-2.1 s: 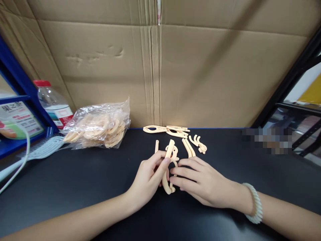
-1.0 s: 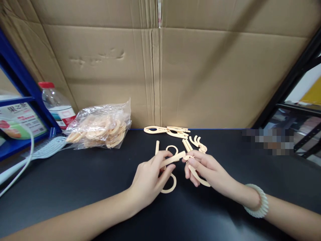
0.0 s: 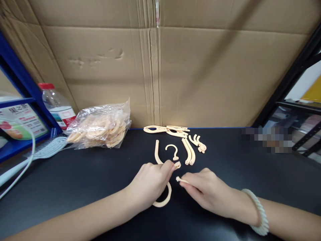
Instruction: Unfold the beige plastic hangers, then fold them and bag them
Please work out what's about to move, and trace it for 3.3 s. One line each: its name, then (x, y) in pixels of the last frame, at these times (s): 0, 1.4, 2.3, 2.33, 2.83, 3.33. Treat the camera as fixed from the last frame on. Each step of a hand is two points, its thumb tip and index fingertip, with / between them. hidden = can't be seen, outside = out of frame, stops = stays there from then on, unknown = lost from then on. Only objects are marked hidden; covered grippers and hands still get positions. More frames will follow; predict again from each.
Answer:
beige curved hanger arm: (170, 170) (164, 172) (164, 171) (164, 171) (158, 163) (152, 153)
beige hanger hook: (166, 197) (182, 160) (191, 164) (191, 164) (194, 171) (192, 151)
left hand: (173, 168)/(170, 177) (165, 151)/(161, 152) (181, 181)/(177, 185) (181, 181)/(176, 186) (176, 179)/(175, 186) (150, 162)/(155, 167)
right hand: (185, 180)/(190, 193) (183, 189)/(179, 179) (183, 190)/(190, 185) (183, 191)/(190, 185) (185, 180)/(186, 179) (187, 153)/(186, 154)

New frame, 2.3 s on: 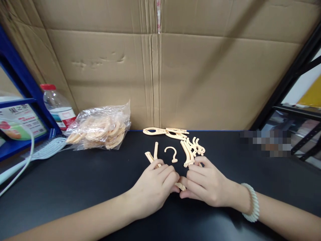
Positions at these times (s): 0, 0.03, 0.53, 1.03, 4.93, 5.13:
beige curved hanger arm: (163, 173) (163, 173) (158, 165) (151, 155) (154, 148) (154, 148)
beige hanger hook: (190, 167) (190, 167) (192, 173) (190, 154) (171, 151) (171, 151)
left hand: (180, 183)/(175, 188) (180, 183)/(175, 188) (175, 182)/(173, 189) (149, 163)/(154, 169) (160, 166)/(163, 164) (159, 166)/(163, 162)
right hand: (181, 192)/(189, 187) (181, 193)/(188, 187) (184, 182)/(185, 181) (185, 155)/(185, 156) unknown

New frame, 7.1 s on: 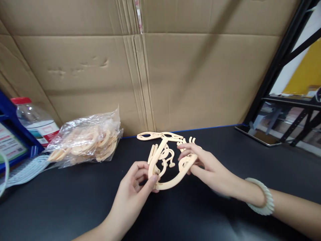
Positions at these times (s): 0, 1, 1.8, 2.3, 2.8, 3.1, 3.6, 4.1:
beige folding hanger: (168, 173) (160, 172) (169, 177) (169, 179) (164, 209) (165, 212) (163, 221) (163, 223)
small beige hanger clip: hidden (185, 163) (189, 145) (199, 149) (203, 184) (203, 182) (213, 227) (208, 234)
left hand: (159, 174)/(152, 171) (154, 173)/(152, 174) (166, 194)/(173, 201) (145, 202)/(165, 177) (174, 187)/(175, 185) (172, 186)/(176, 199) (173, 192)/(166, 209) (173, 191)/(168, 209)
right hand: (189, 165)/(178, 150) (187, 157)/(190, 164) (184, 158)/(184, 160) (183, 163)/(183, 163) (180, 185)/(175, 185) (182, 183)/(177, 187) (187, 199)/(185, 208) (187, 217)/(194, 217)

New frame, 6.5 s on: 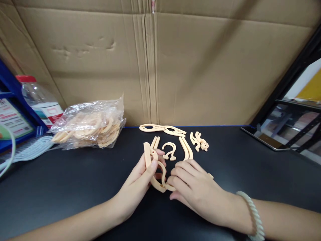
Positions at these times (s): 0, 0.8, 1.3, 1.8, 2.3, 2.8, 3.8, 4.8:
beige curved hanger arm: (188, 184) (206, 156) (193, 152) stops
small beige hanger clip: hidden hidden hidden hidden (159, 152) (165, 152) (192, 183) (182, 186)
beige hanger hook: (162, 172) (159, 168) (160, 169) (160, 168) (168, 170) (174, 178) (157, 192) (157, 206)
left hand: (158, 158)/(163, 155) (157, 157)/(157, 174) (157, 156)/(157, 171) (159, 157)/(161, 168) (170, 172)/(168, 163) (163, 168)/(163, 157) (161, 171)/(167, 162) (163, 173)/(161, 185)
right hand: (168, 194)/(170, 187) (187, 173)/(186, 178) (197, 153)/(191, 160) (199, 155)/(195, 160) (190, 166)/(177, 166) (183, 184)/(170, 183) (176, 167)/(174, 175) (180, 183)/(187, 201)

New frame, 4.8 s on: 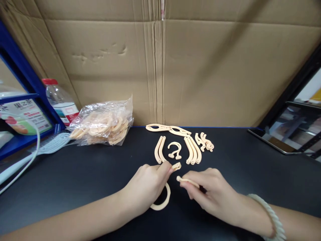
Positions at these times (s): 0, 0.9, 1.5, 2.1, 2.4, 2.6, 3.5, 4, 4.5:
beige folding hanger: (168, 172) (156, 166) (163, 171) (164, 173) (162, 176) (156, 165) (154, 150) (154, 146) (153, 144)
small beige hanger clip: (189, 181) (205, 140) hidden hidden hidden hidden hidden hidden hidden
beige hanger hook: (165, 199) (169, 160) (186, 160) (191, 169) (190, 170) (189, 181) (186, 154) (171, 148) (173, 146)
left hand: (170, 169)/(168, 181) (161, 147)/(158, 152) (164, 155)/(156, 141) (175, 183)/(176, 189) (169, 185)/(171, 197) (167, 184)/(173, 196) (159, 162)/(164, 154) (162, 163)/(167, 160) (162, 157)/(166, 156)
right hand: (186, 178)/(192, 196) (209, 142)/(198, 143) (183, 188)/(180, 182) (181, 193)/(187, 192) (180, 201)/(184, 198) (181, 191)/(183, 189) (183, 159)/(179, 156) (170, 154)/(168, 157) (186, 164)/(183, 150)

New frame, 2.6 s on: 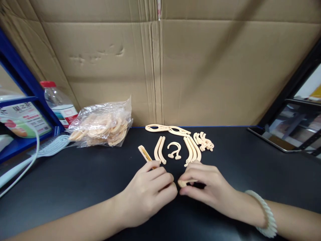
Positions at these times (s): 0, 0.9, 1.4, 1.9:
beige folding hanger: (155, 166) (153, 151) (154, 147) (153, 144)
beige hanger hook: (189, 181) (186, 154) (171, 148) (173, 146)
left hand: (166, 185)/(173, 197) (159, 162)/(164, 155) (162, 163)/(166, 160) (162, 158)/(165, 156)
right hand: (181, 191)/(183, 189) (182, 159)/(179, 156) (170, 155)/(167, 157) (185, 164)/(183, 150)

